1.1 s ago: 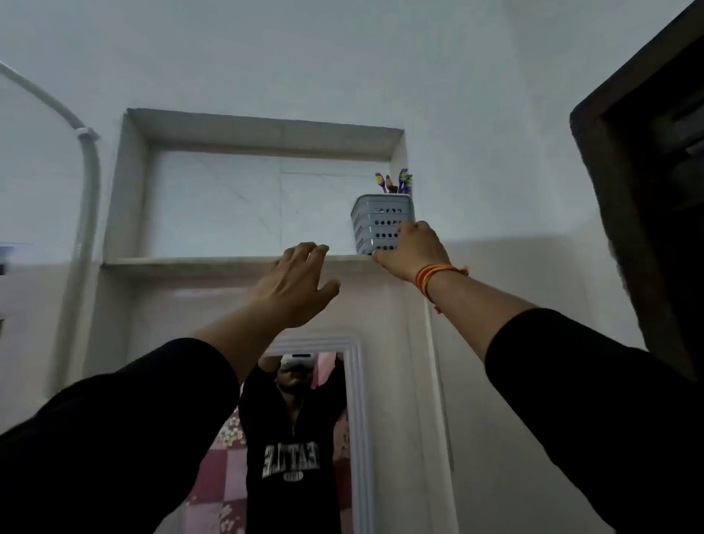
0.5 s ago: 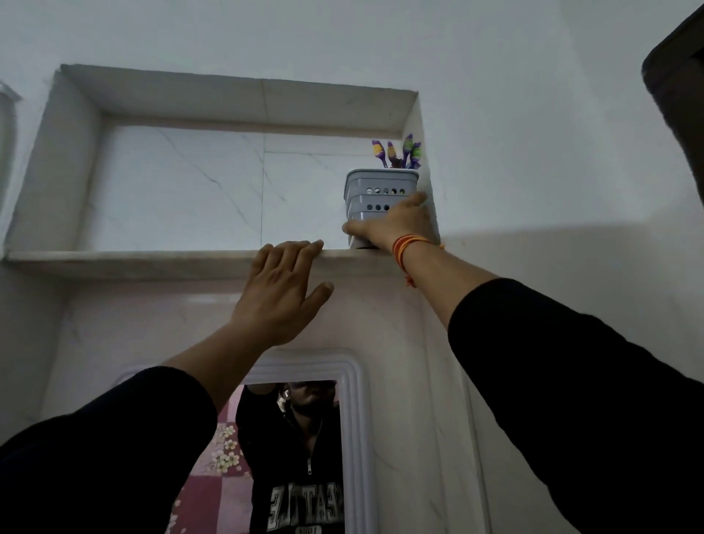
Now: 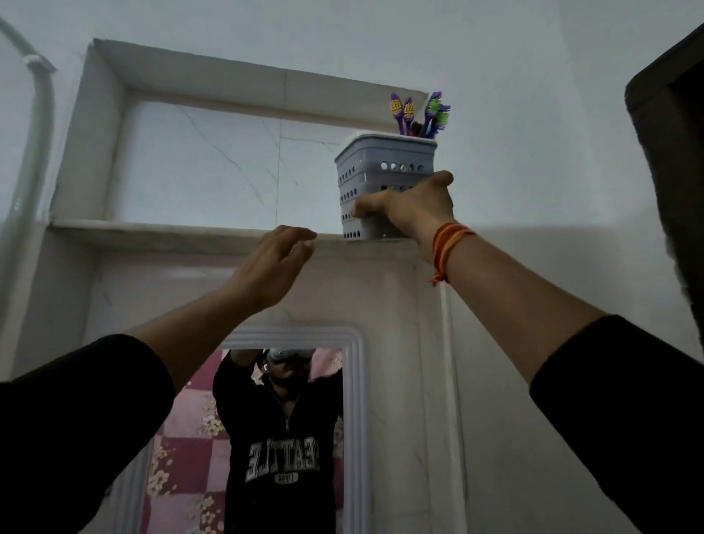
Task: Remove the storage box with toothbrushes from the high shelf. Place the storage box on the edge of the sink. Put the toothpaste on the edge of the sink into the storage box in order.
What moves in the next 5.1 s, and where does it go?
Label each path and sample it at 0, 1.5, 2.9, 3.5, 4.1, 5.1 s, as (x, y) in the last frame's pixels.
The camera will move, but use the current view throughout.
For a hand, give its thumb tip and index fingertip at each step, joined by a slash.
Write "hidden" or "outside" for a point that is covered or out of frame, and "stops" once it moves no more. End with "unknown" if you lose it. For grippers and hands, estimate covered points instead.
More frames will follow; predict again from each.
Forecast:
gray perforated storage box with toothbrushes: (385, 187) outside outside outside outside outside
left hand: (309, 240)/(315, 235) outside outside outside outside outside
right hand: (351, 204)/(414, 182) outside outside outside outside outside

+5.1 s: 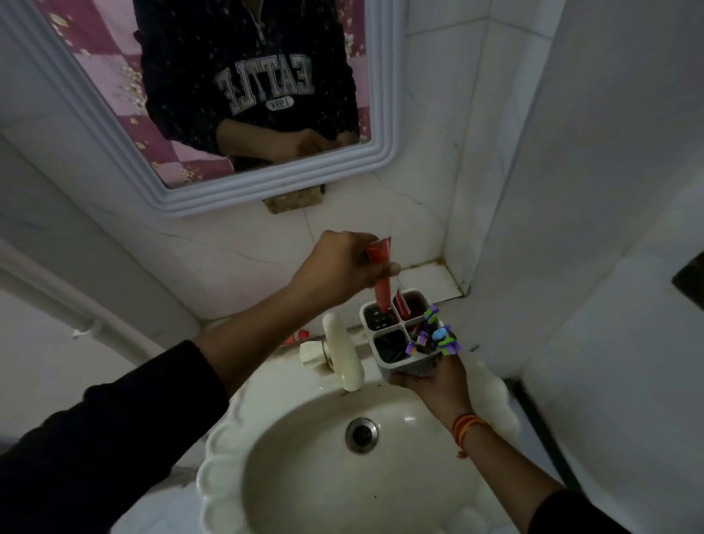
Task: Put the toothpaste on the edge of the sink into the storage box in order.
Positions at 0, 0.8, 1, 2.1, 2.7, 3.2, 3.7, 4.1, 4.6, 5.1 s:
red toothpaste tube: (381, 275) (398, 350) stops
wide red toothpaste tube: (295, 338) (263, 334) (272, 325) (373, 330) (389, 346) stops
small red toothpaste tube: hidden hidden hidden hidden (272, 339) (303, 282) hidden hidden hidden hidden
slim red toothpaste tube: (287, 304) (287, 304) (287, 304) (287, 304) (287, 304) (287, 304) (296, 300) (301, 299) (346, 280) (384, 315)
left hand: (397, 268)/(375, 273) (304, 333)/(301, 330) (302, 326)/(303, 322) (399, 321)/(410, 306) (293, 323)/(287, 309) (316, 287)/(307, 280) (370, 294)/(365, 294) (286, 321)/(308, 293) (350, 285)/(341, 272) (374, 275)/(365, 286)
right hand: (390, 384)/(411, 341) (383, 380)/(408, 342) (384, 383)/(407, 343) (381, 384)/(409, 341) (385, 383)/(410, 345) (391, 385)/(411, 347) (388, 378)/(411, 358) (391, 390)/(412, 343) (381, 386)/(410, 337) (381, 387)/(414, 334)

